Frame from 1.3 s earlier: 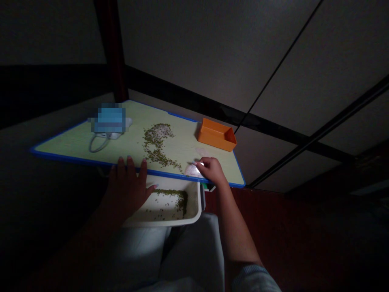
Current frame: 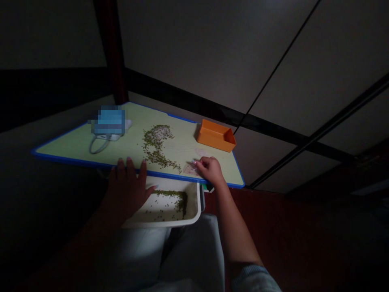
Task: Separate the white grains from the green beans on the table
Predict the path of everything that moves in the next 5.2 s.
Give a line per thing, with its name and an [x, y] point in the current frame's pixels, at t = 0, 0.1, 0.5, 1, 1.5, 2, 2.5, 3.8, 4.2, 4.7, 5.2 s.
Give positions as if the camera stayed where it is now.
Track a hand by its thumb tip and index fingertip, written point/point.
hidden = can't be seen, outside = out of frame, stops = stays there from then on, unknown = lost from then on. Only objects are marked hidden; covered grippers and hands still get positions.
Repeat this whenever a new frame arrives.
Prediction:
translucent pink plastic scraper: [191, 168] [192, 167] [198, 163] [191, 163] [191, 167] [191, 166] [190, 169] [190, 165] [192, 162] [184, 162] [188, 166]
right hand: [194, 162]/[200, 170] [195, 161]/[201, 170] [202, 156]/[205, 165] [193, 157]/[197, 163] [195, 160]/[199, 169] [195, 160]/[200, 168] [194, 162]/[199, 170] [194, 159]/[199, 166] [196, 156]/[201, 163] [188, 155]/[192, 161] [193, 160]/[197, 168]

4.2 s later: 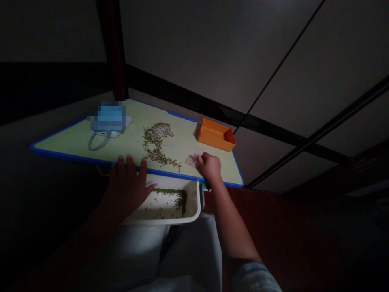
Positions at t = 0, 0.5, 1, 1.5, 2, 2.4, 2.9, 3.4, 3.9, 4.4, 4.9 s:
translucent pink plastic scraper: [192, 161] [184, 160] [188, 164] [189, 166] [186, 166] [187, 167] [188, 167] [185, 167] [183, 165] [189, 164] [194, 160]
right hand: [196, 155]/[200, 162] [188, 154]/[191, 160] [193, 158]/[197, 166] [192, 160]/[198, 168] [190, 160]/[196, 168] [190, 161]/[197, 169] [190, 161]/[197, 169] [188, 161]/[193, 168] [187, 160]/[193, 168] [193, 159]/[198, 167] [201, 154]/[203, 164]

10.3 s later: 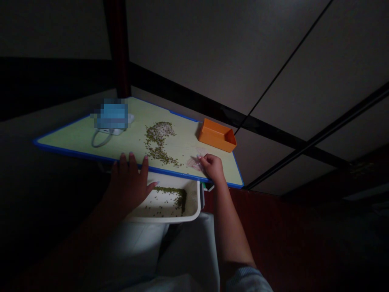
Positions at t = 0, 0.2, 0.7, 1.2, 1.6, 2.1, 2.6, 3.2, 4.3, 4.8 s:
translucent pink plastic scraper: [194, 163] [193, 164] [188, 165] [189, 165] [191, 164] [190, 162] [189, 163] [189, 158] [191, 150] [176, 153]
right hand: [199, 157]/[204, 165] [197, 158]/[203, 167] [192, 159]/[197, 167] [194, 158]/[200, 168] [196, 157]/[201, 167] [195, 156]/[201, 166] [193, 157]/[199, 167] [194, 153]/[198, 161] [194, 145]/[198, 152] [178, 147]/[183, 151]

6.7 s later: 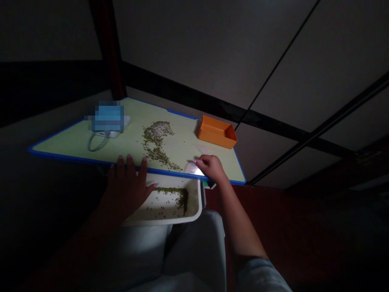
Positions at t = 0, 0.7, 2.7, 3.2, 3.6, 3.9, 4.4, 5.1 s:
translucent pink plastic scraper: [193, 168] [191, 164] [173, 133] [165, 143] [171, 150] [176, 154] [182, 150] [189, 153]
left hand: [153, 182]/[145, 160] [152, 183]/[142, 160] [147, 187]/[142, 167] [144, 186]/[140, 165] [143, 185]/[140, 164] [144, 185]/[139, 164] [144, 184]/[139, 164] [149, 185]/[140, 157]
right hand: [194, 161]/[199, 167] [194, 157]/[199, 165] [176, 130]/[181, 134] [166, 137]/[172, 138] [170, 145]/[177, 146] [177, 148]/[183, 149] [186, 145]/[190, 149] [191, 146]/[195, 153]

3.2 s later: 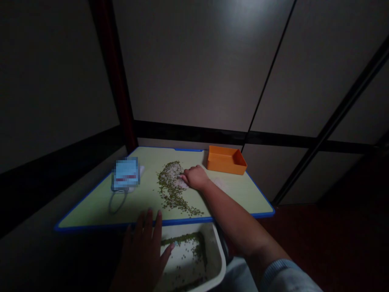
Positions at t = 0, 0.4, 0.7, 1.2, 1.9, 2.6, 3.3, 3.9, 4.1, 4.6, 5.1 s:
translucent pink plastic scraper: [181, 182] [187, 190] [193, 193] [198, 187] [206, 189] [208, 197] [212, 202] [213, 205] [214, 206] [214, 206] [208, 204]
left hand: [167, 240]/[160, 215] [167, 239]/[160, 214] [168, 238]/[159, 214] [168, 237]/[159, 214] [173, 238]/[162, 208] stops
right hand: [180, 177]/[186, 176] [186, 185]/[192, 183] [193, 187]/[199, 185] [202, 181]/[206, 184] [207, 182]/[212, 187] [206, 190]/[211, 193] [208, 194]/[219, 198] [209, 198]/[221, 200] stops

